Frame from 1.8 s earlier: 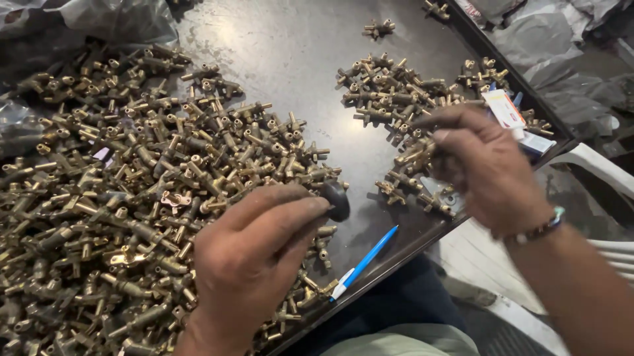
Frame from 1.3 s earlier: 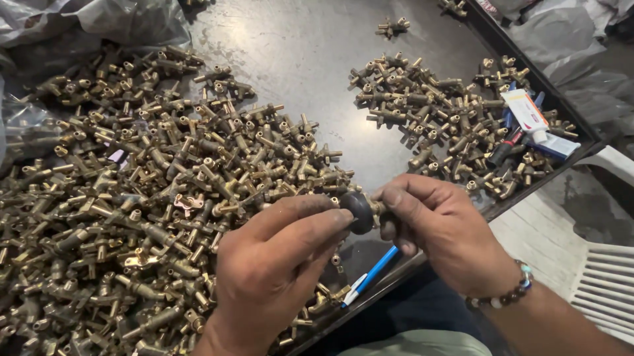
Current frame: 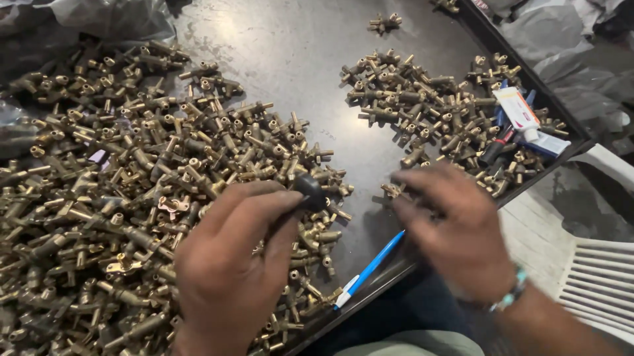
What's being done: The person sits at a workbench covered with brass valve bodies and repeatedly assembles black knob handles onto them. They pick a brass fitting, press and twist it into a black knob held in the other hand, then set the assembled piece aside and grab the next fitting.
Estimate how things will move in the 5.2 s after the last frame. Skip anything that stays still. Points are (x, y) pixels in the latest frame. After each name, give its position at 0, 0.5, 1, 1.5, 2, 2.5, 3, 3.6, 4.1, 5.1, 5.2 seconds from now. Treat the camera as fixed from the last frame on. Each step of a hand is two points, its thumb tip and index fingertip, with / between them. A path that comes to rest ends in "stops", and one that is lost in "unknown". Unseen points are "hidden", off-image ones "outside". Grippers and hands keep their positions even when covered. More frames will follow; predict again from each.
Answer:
black knob: (308, 193) (313, 207) (331, 213) (337, 229) (348, 241) (304, 204) (314, 211) (330, 216) (338, 233) stops
brass valve fitting: hidden (404, 149) (374, 204) (375, 223) (383, 238) hidden hidden hidden hidden hidden hidden
brass valve fitting: hidden hidden hidden hidden hidden (370, 169) (370, 160) (366, 213) (366, 226) hidden hidden
left hand: (295, 212)/(287, 189) (303, 224)/(300, 206) (315, 233)/(318, 212) (326, 242)/(323, 222) (338, 263)/(339, 245) (289, 219)/(285, 200) (303, 234)/(300, 211) (310, 232)/(310, 207) (317, 244)/(320, 227) (325, 262)/(335, 245) (321, 258)/(331, 242)
right hand: (399, 206)/(399, 176) (406, 160)/(411, 143) (390, 194)/(377, 192) (381, 221)/(369, 210) (394, 228)/(380, 246) (354, 187)/(383, 172) (383, 167)/(382, 155) (383, 205)/(364, 208) (376, 225)/(364, 228) (391, 197)/(394, 177) (395, 214)/(386, 183)

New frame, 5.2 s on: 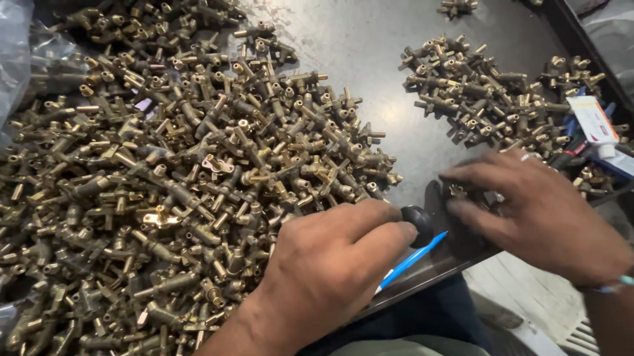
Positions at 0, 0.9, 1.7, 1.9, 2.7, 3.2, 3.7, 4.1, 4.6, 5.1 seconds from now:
black knob: (416, 225) (417, 196) (417, 226) (435, 216) (425, 205) (428, 207) (440, 208) (445, 218) (438, 224) (444, 235)
brass valve fitting: (458, 190) (435, 198) (431, 231) (442, 218) hidden hidden hidden hidden hidden hidden
brass valve fitting: hidden hidden hidden hidden (494, 174) (498, 186) (489, 197) (461, 224) (459, 228) (460, 237)
left hand: (392, 245)/(411, 230) (403, 213)/(400, 189) (397, 235)/(398, 220) (407, 241)/(420, 222) (415, 233)/(416, 211) (408, 229)/(419, 208) (420, 228)/(426, 207) (418, 236)/(434, 213) (417, 239)/(418, 213) (422, 244)/(426, 222)
right hand: (454, 210)/(448, 177) (449, 214)/(444, 191) (436, 240)/(433, 224) (454, 216)/(440, 208) (474, 195)/(484, 168) (488, 202)/(497, 174) (484, 223)/(476, 192) (467, 225)/(442, 228) (458, 243)/(442, 224) (461, 249)/(448, 229)

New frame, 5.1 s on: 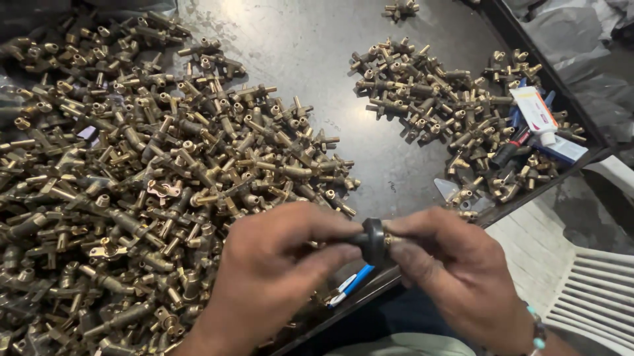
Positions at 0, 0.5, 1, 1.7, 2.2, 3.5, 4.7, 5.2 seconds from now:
black knob: (372, 241) (380, 244) (374, 245) (378, 231) (379, 225) (380, 242) (347, 213) (350, 218)
brass valve fitting: (393, 240) (398, 247) (228, 229) (212, 238) stops
brass valve fitting: hidden hidden hidden (423, 197) (403, 222) (294, 181) hidden hidden
left hand: (354, 252)/(354, 231) (353, 267)/(367, 247) (350, 268)/(366, 251) (364, 254)/(360, 232) (359, 247)/(362, 225) (363, 256)/(366, 245) (331, 232)/(322, 216) (336, 235)/(326, 223)
right hand: (400, 251)/(388, 232) (405, 232)/(398, 261) (432, 177)/(446, 152) (447, 201)/(432, 191) (424, 216)/(400, 217) (383, 209)/(382, 150) (411, 205)/(406, 192) (412, 210)/(407, 199)

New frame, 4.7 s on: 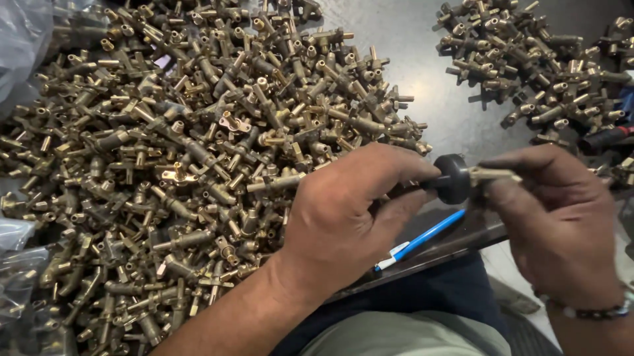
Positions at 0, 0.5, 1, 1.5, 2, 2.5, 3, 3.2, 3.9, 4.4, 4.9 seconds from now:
black knob: (451, 179) (454, 185) (447, 202) (489, 199) (481, 231) (489, 213) (490, 200) (495, 206) (479, 187) (468, 200) (461, 170)
brass valve fitting: (489, 178) (488, 185) (468, 202) (497, 199) hidden hidden hidden hidden hidden hidden hidden
brass valve fitting: hidden hidden hidden hidden (535, 116) (549, 124) (507, 204) (496, 212) (488, 192) hidden hidden
brass valve fitting: hidden hidden hidden hidden hidden hidden hidden hidden hidden (512, 95) (483, 180)
left hand: (424, 197)/(420, 178) (430, 202)/(425, 186) (429, 205)/(429, 193) (450, 224)/(473, 208) (449, 245)/(470, 235) (464, 234)/(473, 214) (462, 216)/(469, 191) (462, 222)/(471, 193) (451, 218)/(466, 198) (445, 215)/(454, 201) (443, 194)/(442, 166)
right hand: (502, 187)/(497, 173) (503, 193)/(497, 181) (475, 216)/(487, 202) (514, 198)/(504, 182) (541, 126)/(522, 105) (564, 118)/(573, 103) (531, 215)/(528, 191) (518, 225)/(520, 203) (520, 190)/(500, 180) (513, 113)/(522, 88) (512, 192)/(512, 170)

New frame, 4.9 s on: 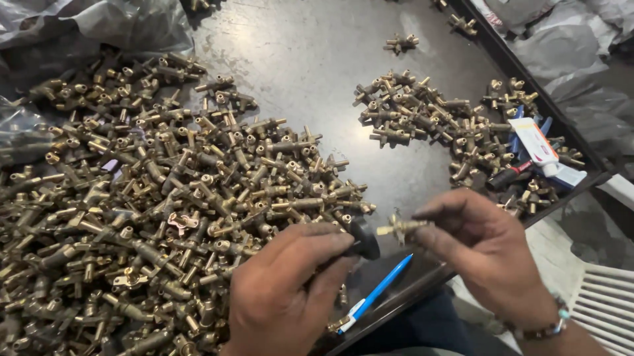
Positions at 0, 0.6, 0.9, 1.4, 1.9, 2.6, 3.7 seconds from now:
black knob: (363, 238) (369, 247) (377, 255) (369, 269) (357, 238) (348, 235) (363, 263)
brass valve fitting: (402, 227) (398, 253) (397, 252) (389, 267) (391, 209) hidden hidden
brass valve fitting: hidden hidden hidden hidden hidden (397, 164) (388, 257)
left hand: (354, 261)/(345, 239) (353, 265)/(350, 244) (364, 279)/(365, 254) (349, 280)/(352, 270) (350, 263)/(352, 245) (334, 258)/(329, 238) (346, 279)/(344, 255)
right hand: (427, 235)/(423, 216) (423, 262)/(420, 243) (420, 259)/(417, 243) (405, 281)/(408, 270) (412, 208)/(407, 196) (399, 167)/(401, 153) (393, 262)/(377, 253)

